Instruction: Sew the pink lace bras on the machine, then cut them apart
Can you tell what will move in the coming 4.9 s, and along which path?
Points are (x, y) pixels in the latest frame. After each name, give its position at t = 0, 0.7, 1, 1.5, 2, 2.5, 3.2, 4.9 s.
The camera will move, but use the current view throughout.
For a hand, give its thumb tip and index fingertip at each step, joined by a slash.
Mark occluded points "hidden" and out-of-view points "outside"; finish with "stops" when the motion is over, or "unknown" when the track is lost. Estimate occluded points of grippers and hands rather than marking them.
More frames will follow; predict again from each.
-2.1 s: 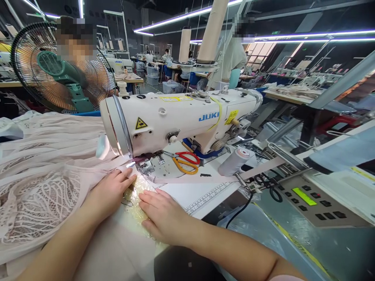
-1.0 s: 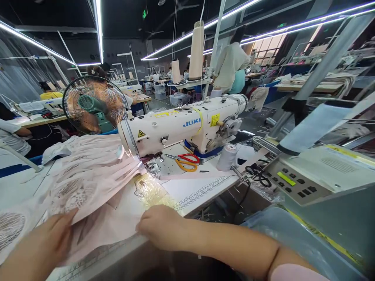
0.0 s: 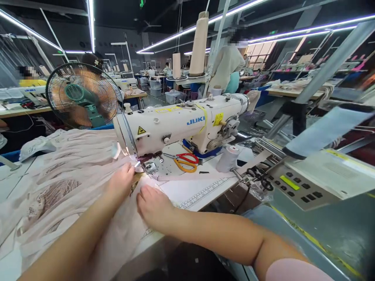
pink lace bra: (97, 246) (108, 241) (112, 237) (115, 226) (117, 224) (117, 220) (117, 218) (118, 211)
left hand: (131, 177)/(134, 173) (139, 187)/(143, 180) (139, 180)/(141, 179) (137, 173)/(140, 169) (136, 174)/(139, 167) (137, 173)/(140, 168) (139, 174)/(141, 173) (137, 170)/(137, 176)
right hand: (139, 206)/(140, 198) (137, 200)/(136, 189) (145, 202)/(142, 190) (146, 197)/(145, 189) (147, 201)/(147, 193) (147, 201)/(148, 194) (147, 203)/(149, 194) (148, 198)/(148, 192)

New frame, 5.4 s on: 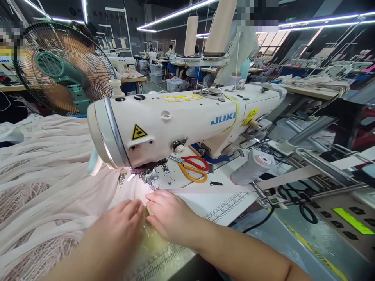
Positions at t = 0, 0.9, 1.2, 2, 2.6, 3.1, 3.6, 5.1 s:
red and orange scissors: (191, 166) (191, 166) (191, 166) (190, 170) (175, 165) hidden hidden (168, 245)
pink lace bra: (64, 242) (51, 242) (56, 244) (86, 245) (100, 249) (99, 249) (98, 250) outside
left hand: (136, 222)/(145, 214) (122, 195)/(135, 187) (120, 191)/(129, 182) (126, 185)/(132, 181) (121, 185)/(129, 182) (118, 181)/(130, 171) (112, 182)/(124, 170) unknown
right hand: (146, 217)/(146, 210) (143, 223)/(141, 205) (144, 222)/(142, 207) (195, 172)/(193, 170) (169, 166)/(174, 163) unknown

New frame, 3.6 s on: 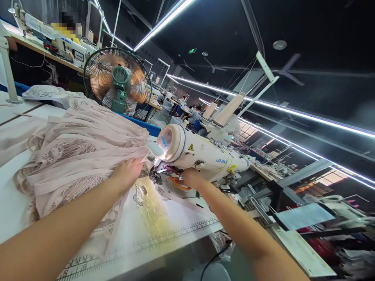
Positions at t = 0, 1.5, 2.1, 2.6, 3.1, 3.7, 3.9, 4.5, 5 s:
red and orange scissors: hidden (182, 221) (229, 276) outside outside outside outside outside outside
pink lace bra: (103, 219) (90, 272) outside outside outside outside outside outside outside

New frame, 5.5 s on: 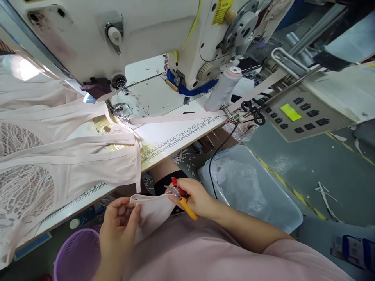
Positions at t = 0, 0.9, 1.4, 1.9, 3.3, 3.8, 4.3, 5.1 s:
red and orange scissors: (182, 198) (190, 193) (205, 185) (192, 181) (182, 199) (169, 220) (176, 207) (189, 204)
pink lace bra: (146, 215) (145, 216) (150, 216) (151, 212) (144, 219) (129, 210) (146, 211) (143, 214)
left hand: (138, 206)/(129, 201) (133, 205)/(141, 201) unknown
right hand: (169, 197)/(174, 198) (173, 192)/(179, 193) (180, 199)/(190, 188) (170, 193)/(179, 184) (162, 213)/(170, 198) (169, 218)/(163, 216) (162, 216)/(166, 205) (192, 240)/(193, 204)

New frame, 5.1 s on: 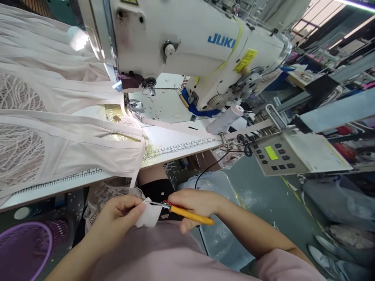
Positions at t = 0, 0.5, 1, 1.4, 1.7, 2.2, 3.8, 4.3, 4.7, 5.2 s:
red and orange scissors: (177, 209) (176, 209) (177, 209) (176, 207) (171, 217) (160, 243) (120, 168) (111, 191) (122, 193) (125, 190)
pink lace bra: (132, 209) (129, 209) (130, 209) (130, 208) (120, 208) (118, 214) (97, 198) (94, 189) (103, 186) (105, 186)
left hand: (148, 204)/(146, 221) (147, 202)/(143, 221) (149, 203)/(143, 221) (149, 201)/(143, 220) (156, 221)/(153, 239) (134, 178)/(136, 166) (81, 188)/(90, 179) (80, 195)/(92, 183) (78, 195)/(92, 180) (83, 196)/(94, 180)
right hand: (175, 244)/(181, 210) (169, 241)/(183, 209) (171, 238)/(184, 211) (167, 224)/(185, 208) (157, 244)/(173, 214) (160, 248)/(164, 238) (126, 160)/(130, 166) (114, 173)/(119, 181) (126, 180)/(121, 179) (128, 178)/(127, 179)

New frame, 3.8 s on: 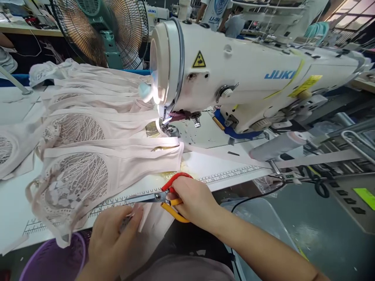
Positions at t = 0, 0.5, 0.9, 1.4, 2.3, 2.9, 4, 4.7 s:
red and orange scissors: (166, 197) (164, 227) (173, 230) (175, 227) (175, 224) (180, 222) (171, 193) (186, 215)
pink lace bra: (146, 230) (143, 219) (150, 216) (151, 215) (150, 216) (150, 215) (151, 221) (149, 237)
left hand: (132, 215)/(139, 207) (129, 222)/(140, 211) (126, 221)/(140, 208) (129, 222)/(141, 208) (128, 220)/(138, 207) (128, 221)/(137, 207) (132, 213)/(140, 206) (138, 223)/(140, 205)
right hand: (172, 190)/(175, 197) (166, 207)/(168, 214) (176, 216)/(168, 211) (178, 213)/(173, 211) (177, 210)/(173, 208) (180, 211)/(175, 212) (177, 190)/(179, 194) (180, 215)/(184, 212)

